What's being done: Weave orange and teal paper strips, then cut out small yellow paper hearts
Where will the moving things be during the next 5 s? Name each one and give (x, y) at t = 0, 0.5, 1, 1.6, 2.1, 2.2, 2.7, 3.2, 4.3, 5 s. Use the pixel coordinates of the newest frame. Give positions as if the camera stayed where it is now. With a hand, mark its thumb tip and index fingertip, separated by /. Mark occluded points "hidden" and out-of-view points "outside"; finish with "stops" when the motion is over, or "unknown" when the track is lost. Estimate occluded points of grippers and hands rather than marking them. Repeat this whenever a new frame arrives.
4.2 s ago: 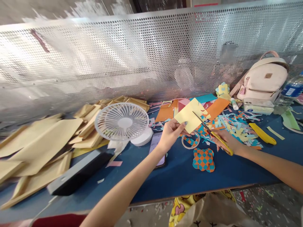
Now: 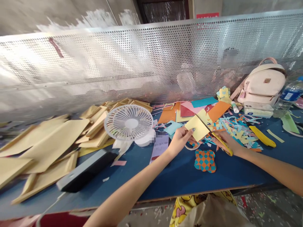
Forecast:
yellow and red handled scissors: (212, 132) (212, 133) (212, 134) (212, 134) (213, 133) (213, 133) (223, 122) (220, 123) (228, 130) (231, 121)
yellow paper square: (197, 127) (198, 129) (198, 129) (198, 129) (200, 132) (200, 133) (202, 133) (204, 133) (211, 141) (232, 164)
yellow paper offcut: (205, 117) (207, 119) (207, 118) (205, 119) (210, 124) hidden hidden hidden hidden hidden
left hand: (198, 129)/(199, 131) (199, 131)/(200, 136) (199, 131)/(201, 136) (199, 130)/(199, 137) (201, 133)/(202, 139) (201, 132)/(201, 139) (204, 136)/(203, 141) (200, 133)/(199, 139) (199, 157)/(204, 154) (219, 169)/(224, 163)
right hand: (208, 140)/(212, 142) (209, 141)/(212, 142) (210, 140)/(209, 143) (209, 142)/(213, 143) (209, 142)/(213, 143) (209, 141)/(214, 142) (210, 136)/(219, 132) (209, 136)/(217, 132) (219, 141)/(224, 140) (233, 123)/(233, 120)

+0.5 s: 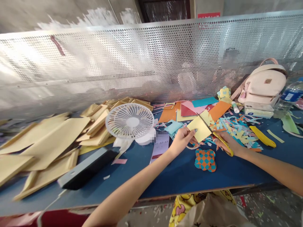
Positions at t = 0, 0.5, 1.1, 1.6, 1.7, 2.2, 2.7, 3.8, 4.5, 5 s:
yellow and red handled scissors: (213, 132) (213, 133) (212, 133) (214, 132) (214, 133) (224, 122) (220, 123) (228, 130) (232, 121) (232, 121)
yellow paper square: (199, 128) (199, 128) (199, 129) (201, 132) (200, 132) (203, 132) (205, 132) (211, 140) (231, 163) (231, 163)
yellow paper offcut: (207, 118) (208, 118) (206, 118) (211, 123) hidden hidden hidden hidden hidden hidden
left hand: (200, 130)/(200, 135) (200, 130)/(201, 135) (200, 129)/(199, 136) (202, 132)/(203, 138) (201, 131)/(202, 138) (205, 135)/(203, 140) (200, 132)/(200, 138) (199, 156)/(204, 153) (219, 168)/(224, 162) (248, 208)/(243, 176)
right hand: (210, 140)/(212, 142) (210, 139)/(209, 142) (210, 141)/(213, 143) (210, 141)/(213, 143) (210, 140)/(215, 142) (210, 135)/(219, 132) (210, 135)/(217, 131) (220, 140)/(225, 139) (234, 122)/(233, 120) (209, 137)/(208, 136)

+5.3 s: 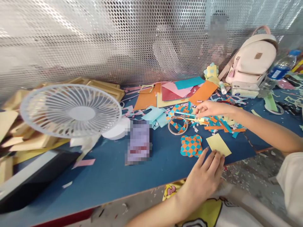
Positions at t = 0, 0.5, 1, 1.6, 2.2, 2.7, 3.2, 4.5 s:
teal pencil: (187, 115) (188, 107) (234, 110) (236, 137) (232, 136) (231, 136) (229, 138) (228, 140)
left hand: (225, 175)/(223, 157) (224, 176)/(221, 157) (222, 176)/(216, 156) (216, 170)/(216, 158) (215, 172)/(214, 158) (217, 174)/(215, 160) (217, 173)/(215, 160) (216, 172)/(215, 162)
right hand: (196, 117)/(197, 118) (198, 97)/(198, 102) (202, 113)/(205, 118) (206, 135)/(218, 141) (206, 134)/(216, 140) (206, 135)/(216, 140) (207, 134)/(216, 138) (209, 134)/(218, 141)

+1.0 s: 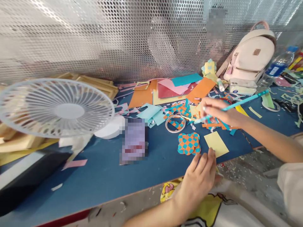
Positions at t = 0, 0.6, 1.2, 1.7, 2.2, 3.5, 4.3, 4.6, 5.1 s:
teal pencil: (232, 107) (234, 134) (230, 133) (230, 134) (227, 135) (226, 137) (224, 138) (223, 139) (226, 138)
left hand: (219, 173)/(214, 154) (214, 168)/(214, 155) (213, 169)/(212, 156) (214, 171)/(213, 157) (215, 170)/(213, 158) (214, 169)/(213, 160) (214, 171)/(214, 159) stops
right hand: (200, 110)/(203, 115) (204, 132)/(216, 139) (204, 132)/(214, 137) (204, 133)/(214, 137) (205, 131)/(214, 136) (207, 131)/(216, 138) (206, 134)/(215, 139) stops

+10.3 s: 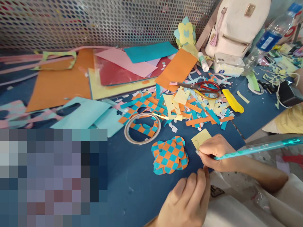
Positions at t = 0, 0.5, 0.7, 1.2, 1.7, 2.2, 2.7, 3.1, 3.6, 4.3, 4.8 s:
yellow paper square: (204, 145) (204, 145) (204, 145) (204, 145) (204, 145) (204, 145) (204, 145) (211, 152) (207, 175) (209, 160) (208, 161)
teal pencil: (253, 150) (265, 151) (260, 162) (246, 147) (245, 149) (248, 148) (256, 151) (231, 158) (257, 186) (249, 172) (249, 174)
left hand: (204, 188)/(207, 173) (207, 189)/(207, 172) (207, 187)/(207, 169) (204, 178)/(205, 166) (203, 178)/(204, 167) (203, 180)/(205, 169) (203, 183)/(209, 167) (202, 179)/(208, 170) outside/(162, 192) (24, 199)/outside outside
right hand: (196, 154)/(215, 159) (225, 132)/(222, 137) (211, 143)/(207, 149) (201, 138)/(217, 146) (205, 135)/(221, 144) (204, 139)/(222, 147) (207, 142)/(207, 151) (198, 142)/(202, 144) (211, 162)/(221, 157) (213, 146)/(221, 144) (213, 148)/(222, 146)

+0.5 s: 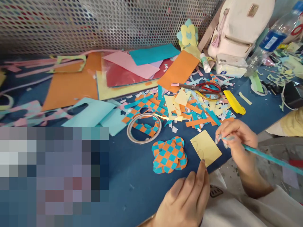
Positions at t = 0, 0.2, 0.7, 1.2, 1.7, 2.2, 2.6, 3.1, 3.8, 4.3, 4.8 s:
yellow paper square: (206, 148) (206, 148) (206, 148) (206, 148) (206, 148) (206, 148) (211, 154) (205, 177) (208, 162) (207, 163) (189, 184)
teal pencil: (263, 155) (257, 167) (247, 151) (246, 154) (248, 152) (255, 155) (227, 157) (247, 179) (243, 168) (244, 171) (241, 195)
left hand: (205, 190)/(205, 173) (204, 188)/(206, 170) (202, 180)/(204, 168) (201, 179)/(203, 168) (201, 182)/(204, 170) (201, 184)/(208, 168) (200, 181)/(206, 171) outside/(159, 191) (36, 191)/outside (1, 212)/outside outside/(162, 184)
right hand: (223, 134)/(220, 139) (208, 144)/(205, 151) (200, 139)/(215, 147) (204, 137)/(219, 146) (203, 140)/(221, 149) (205, 144)/(205, 152) (197, 143)/(201, 145) (209, 164)/(219, 159) (212, 148)/(220, 146) (211, 150)/(221, 148) (203, 166)/(212, 160)

